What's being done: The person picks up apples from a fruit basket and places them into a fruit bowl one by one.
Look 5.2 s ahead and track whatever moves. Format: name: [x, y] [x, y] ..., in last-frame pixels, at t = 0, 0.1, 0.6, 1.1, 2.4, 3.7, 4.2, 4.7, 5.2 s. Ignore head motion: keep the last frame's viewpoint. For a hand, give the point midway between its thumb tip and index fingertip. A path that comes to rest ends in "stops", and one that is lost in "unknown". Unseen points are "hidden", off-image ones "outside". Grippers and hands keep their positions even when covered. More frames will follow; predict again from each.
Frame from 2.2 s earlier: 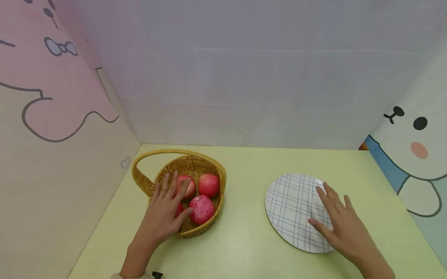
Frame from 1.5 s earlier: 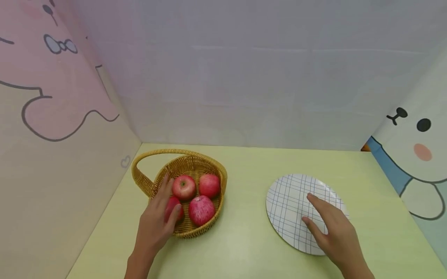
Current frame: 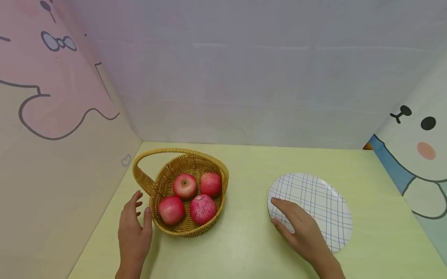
left hand: [142, 200] [142, 201] [144, 201] [149, 201] stops
right hand: [272, 212] [269, 212] [260, 211] [251, 210] [226, 213] [191, 208] [173, 211] [165, 213] [162, 214]

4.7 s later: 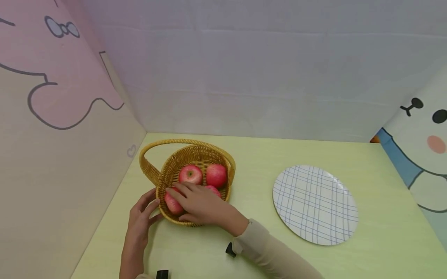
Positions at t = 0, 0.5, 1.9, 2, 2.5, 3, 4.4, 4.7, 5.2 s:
red apple: [175, 201] [175, 201] [176, 200] [175, 200] [177, 197] [186, 194] [243, 195] [256, 187] [281, 175]
right hand: [172, 204] [169, 205] [168, 204] [168, 203] [170, 199] [179, 197] [240, 194] [253, 186] [280, 174]

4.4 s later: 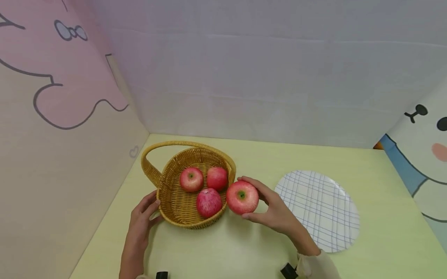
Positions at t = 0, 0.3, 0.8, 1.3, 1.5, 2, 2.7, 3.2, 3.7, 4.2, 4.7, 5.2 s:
red apple: [242, 198] [256, 190] [281, 179] [296, 176] [304, 174] [316, 176] [320, 181] [323, 183] [325, 185] stops
right hand: [240, 197] [253, 189] [280, 178] [296, 174] [303, 173] [316, 173] [321, 177] [325, 179] [329, 182] [327, 183] [328, 181] [333, 179]

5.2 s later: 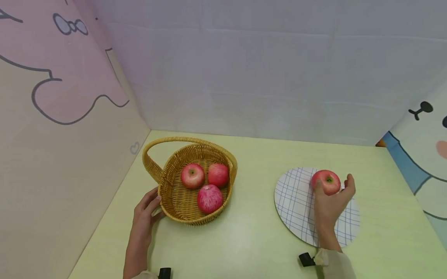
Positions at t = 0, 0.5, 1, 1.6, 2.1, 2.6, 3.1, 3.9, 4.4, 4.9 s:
right hand: [334, 176] [324, 173] [304, 176] [282, 185] [257, 196] [242, 200] [231, 194] [217, 192] [203, 184] [192, 177]

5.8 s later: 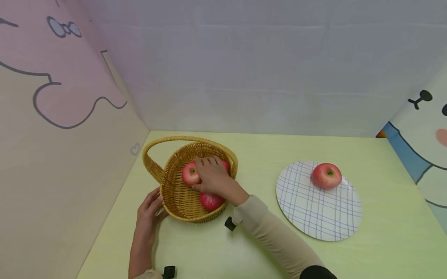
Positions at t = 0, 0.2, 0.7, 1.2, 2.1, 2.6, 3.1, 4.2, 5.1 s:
red apple: [193, 174] [193, 174] [194, 174] [194, 174] [191, 169] [191, 173] [195, 179] [215, 188] [238, 187]
right hand: [192, 172] [192, 172] [191, 173] [192, 172] [190, 169] [191, 172] [194, 179] [211, 187] [236, 187]

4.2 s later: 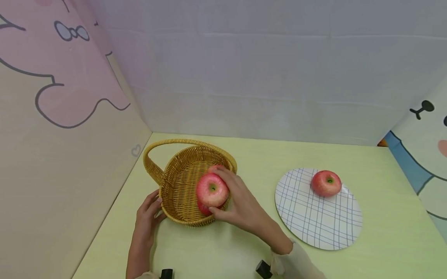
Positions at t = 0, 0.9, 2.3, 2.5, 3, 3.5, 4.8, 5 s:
red apple: [212, 191] [236, 191] [285, 178] [290, 178] [295, 181] [295, 183] stops
right hand: [209, 190] [234, 191] [285, 176] [289, 176] [294, 179] stops

